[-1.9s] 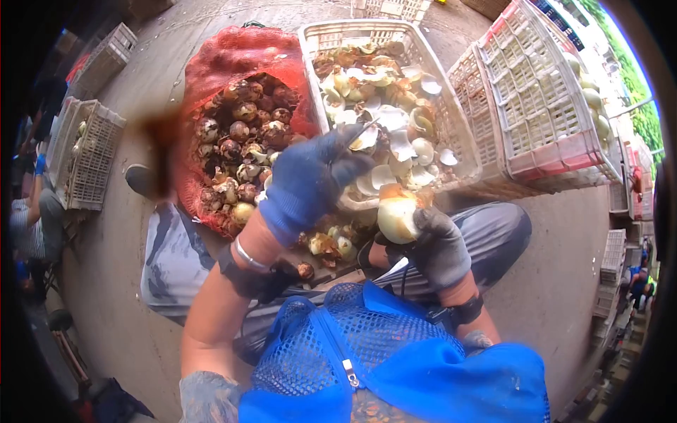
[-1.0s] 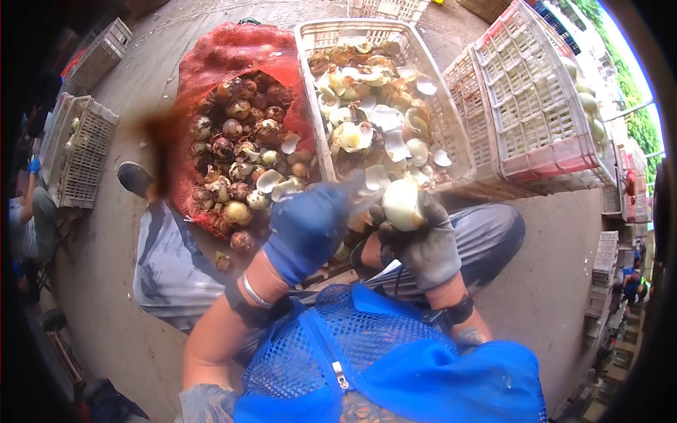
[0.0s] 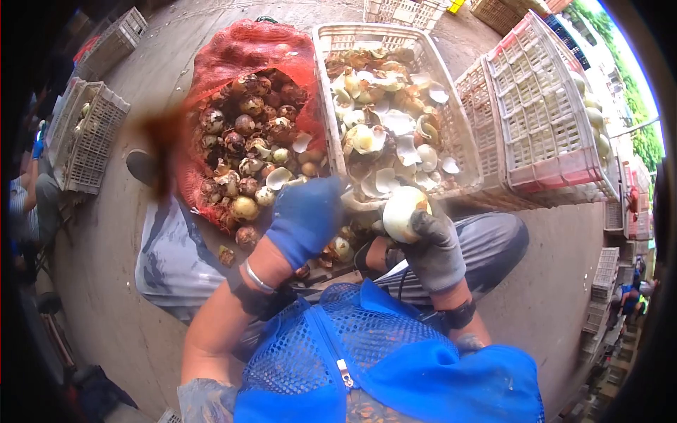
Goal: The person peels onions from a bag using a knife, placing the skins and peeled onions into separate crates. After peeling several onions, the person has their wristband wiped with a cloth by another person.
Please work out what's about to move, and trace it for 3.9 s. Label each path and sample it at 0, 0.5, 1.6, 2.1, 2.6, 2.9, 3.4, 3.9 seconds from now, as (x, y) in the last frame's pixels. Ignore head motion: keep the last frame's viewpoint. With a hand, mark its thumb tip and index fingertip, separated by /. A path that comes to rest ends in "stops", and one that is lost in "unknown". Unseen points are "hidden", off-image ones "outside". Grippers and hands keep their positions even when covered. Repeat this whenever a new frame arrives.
curved peeling knife: (347, 190) (344, 179) (361, 238) (315, 175) (282, 208) (275, 232) (252, 221) (227, 209)
small white onion: (406, 214) (383, 233) (374, 214) (378, 232) (590, 113) hidden hidden hidden
left hand: (337, 198)/(352, 176) (334, 199)/(341, 184) (338, 233)/(356, 198) (310, 196)/(316, 171) (281, 228)/(276, 224) (263, 256)/(265, 248) (257, 261)/(258, 249) (229, 231)/(225, 201)
right hand: (428, 213)/(399, 186) (380, 242)/(386, 191) (394, 193)/(372, 188) (398, 221)/(375, 202) (600, 137)/(579, 107) (453, 130)/(444, 108) (349, 142)/(357, 112) (301, 142)/(298, 108)

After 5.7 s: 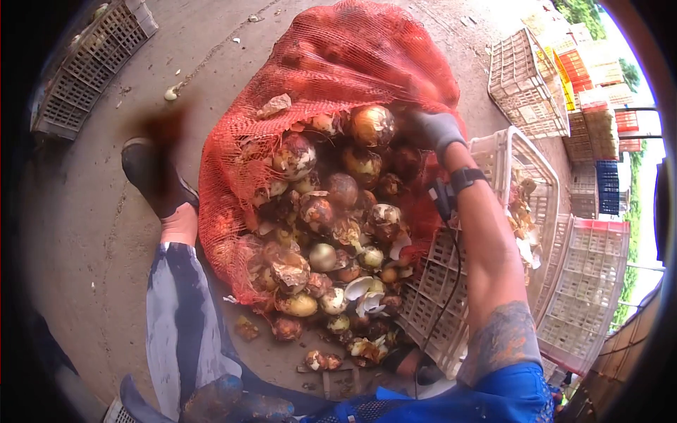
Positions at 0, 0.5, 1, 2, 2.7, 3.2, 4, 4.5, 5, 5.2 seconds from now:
curved peeling knife: (137, 402) (199, 421) outside outside (437, 418) (457, 417) (487, 413) (469, 408) (480, 375) (484, 361)
large reddish-brown onion: hidden (405, 138) (394, 231) outside outside outside (512, 410) (499, 422) (484, 409) (493, 409)
left hand: (247, 369)/(207, 294) (274, 377)/(227, 296) unknown
right hand: (418, 123)/(424, 120) (403, 122)/(406, 111) (430, 214)/(396, 197) outside/(532, 420) outside/(482, 404) outside/(475, 414) (530, 412)/(531, 382) outside/(518, 394) (507, 407)/(492, 387) (513, 413)/(508, 383)

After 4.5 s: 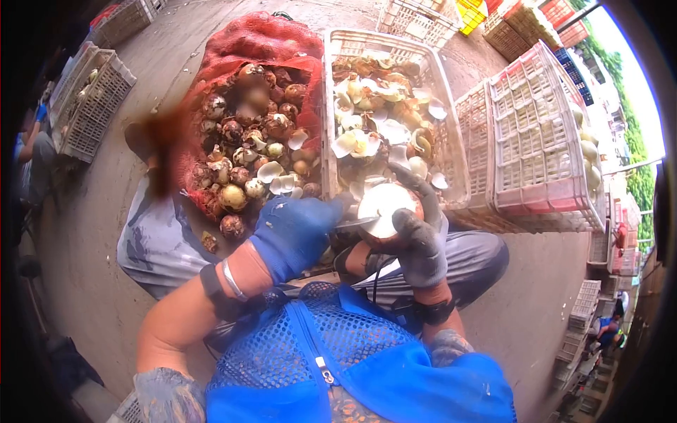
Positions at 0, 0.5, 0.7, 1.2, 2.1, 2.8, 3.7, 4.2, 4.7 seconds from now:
curved peeling knife: (357, 222) (354, 180) (352, 166) (357, 186) (324, 231) (338, 176) (330, 201) (360, 160) (363, 156)
large reddish-brown onion: (388, 215) (387, 227) (396, 221) (374, 203) (360, 242) (393, 216) (421, 188) (398, 209) (410, 193)
left hand: (329, 225)/(348, 202) (352, 198)/(355, 179) (345, 199)/(349, 187) (326, 204)/(362, 175) (319, 210)/(341, 186) (352, 215)/(354, 200) (329, 217)/(339, 197) (346, 181)/(359, 153) (377, 194)/(385, 170)
right hand: (405, 216)/(396, 171) (417, 213)/(382, 193) (430, 217)/(406, 187) (414, 210)/(382, 169) (386, 224)/(335, 227) (426, 207)/(398, 185) (453, 177)/(421, 155) (423, 206)/(408, 186) (450, 181)/(427, 146)

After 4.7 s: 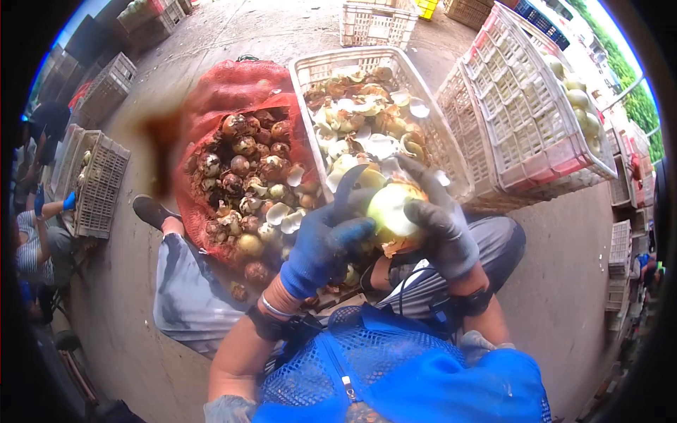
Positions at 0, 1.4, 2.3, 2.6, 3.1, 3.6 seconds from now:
curved peeling knife: (347, 188) (365, 194) (367, 233) (365, 180) (354, 188) (383, 226)
large reddish-brown onion: (397, 215) (408, 236) (400, 242) (402, 252) (397, 214) (409, 231)
left hand: (368, 223)/(373, 194) (374, 221)/(382, 209) (356, 234)/(366, 202) (367, 198)/(375, 178) (367, 216)/(377, 201) (353, 231)/(370, 200)
right hand: (429, 196)/(405, 160) (421, 225)/(409, 180) (420, 245)/(399, 197) (408, 258)/(405, 198) (419, 210)/(418, 156) (438, 228)/(401, 203)

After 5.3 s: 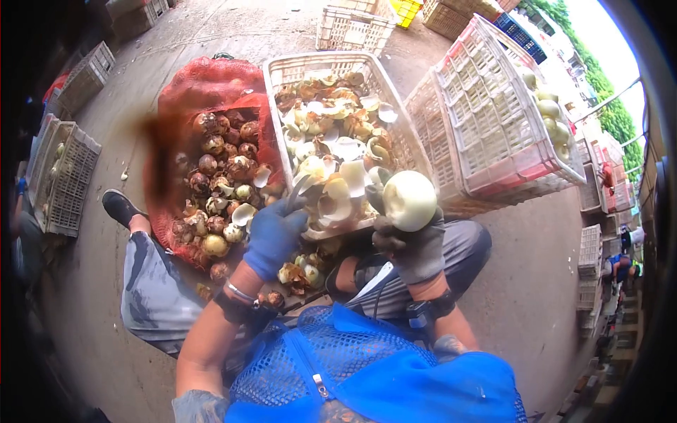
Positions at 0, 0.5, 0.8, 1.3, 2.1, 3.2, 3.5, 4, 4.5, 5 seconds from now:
curved peeling knife: (297, 192) (307, 193) (299, 203) (286, 218) (118, 207) (147, 205) (160, 187) (187, 215) (227, 249) (315, 261)
large reddish-brown onion: (409, 200) (405, 201) (380, 223) (581, 118) hidden hidden hidden hidden hidden hidden
dirty mottled yellow onion: hidden hidden hidden hidden (187, 142) (228, 128) (188, 156) (222, 203) (341, 185) (338, 220)
left hand: (302, 213)/(303, 202) (313, 222)/(312, 206) (354, 217)/(361, 190) (290, 242)/(290, 234) (135, 212)/(143, 203) (150, 202)/(159, 199) (170, 207)/(163, 184) (217, 231)/(212, 199) (263, 274)/(264, 247) (279, 276)/(292, 232)
right hand: (408, 207)/(388, 192) (424, 200)/(382, 193) (409, 220)/(364, 215) (575, 150)/(552, 111) (211, 121)/(201, 126) (227, 116)/(225, 119) (188, 132)/(180, 144) (224, 215)/(239, 153) (360, 186)/(331, 157) (380, 181)/(323, 179)

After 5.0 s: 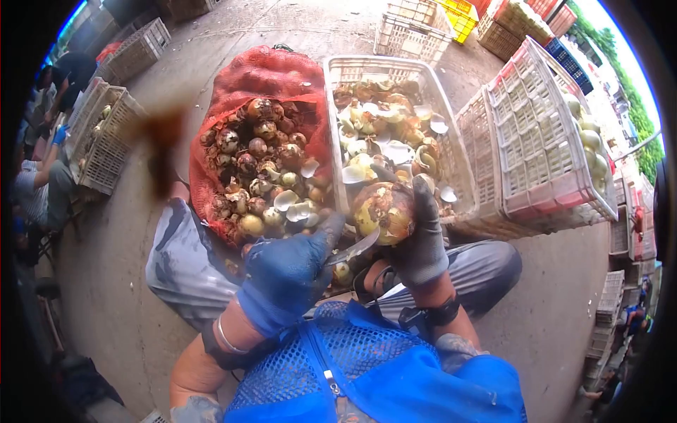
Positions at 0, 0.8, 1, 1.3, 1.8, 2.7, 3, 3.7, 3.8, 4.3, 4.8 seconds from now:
curved peeling knife: (355, 247) (343, 242) (339, 242) hidden hidden (397, 243) (388, 247) (346, 188) (357, 201) (360, 221) (362, 245)
dirty mottled yellow onion: (384, 213) (372, 229) (365, 235) (362, 237) (353, 248) (419, 226) (407, 228) (413, 219) (420, 210) (387, 231) (387, 234)
left hand: (318, 257)/(339, 216) (327, 244)/(341, 209) (336, 237)/(343, 201) (323, 229)/(338, 198) (323, 233)/(340, 202) (370, 240)/(389, 216) (358, 243)/(377, 219) (354, 216)/(359, 204) (365, 233)/(372, 223) (340, 222)/(365, 193) (333, 246)/(354, 213)
right hand: (429, 180)/(375, 172) (393, 213)/(368, 198) (382, 228)/(360, 212) (351, 256)/(368, 211) (369, 225)/(343, 212) (439, 223)/(427, 181) (427, 219)/(412, 178) (443, 213)/(421, 195) (446, 206)/(426, 187) (417, 209)/(388, 198) (411, 219)/(391, 201)

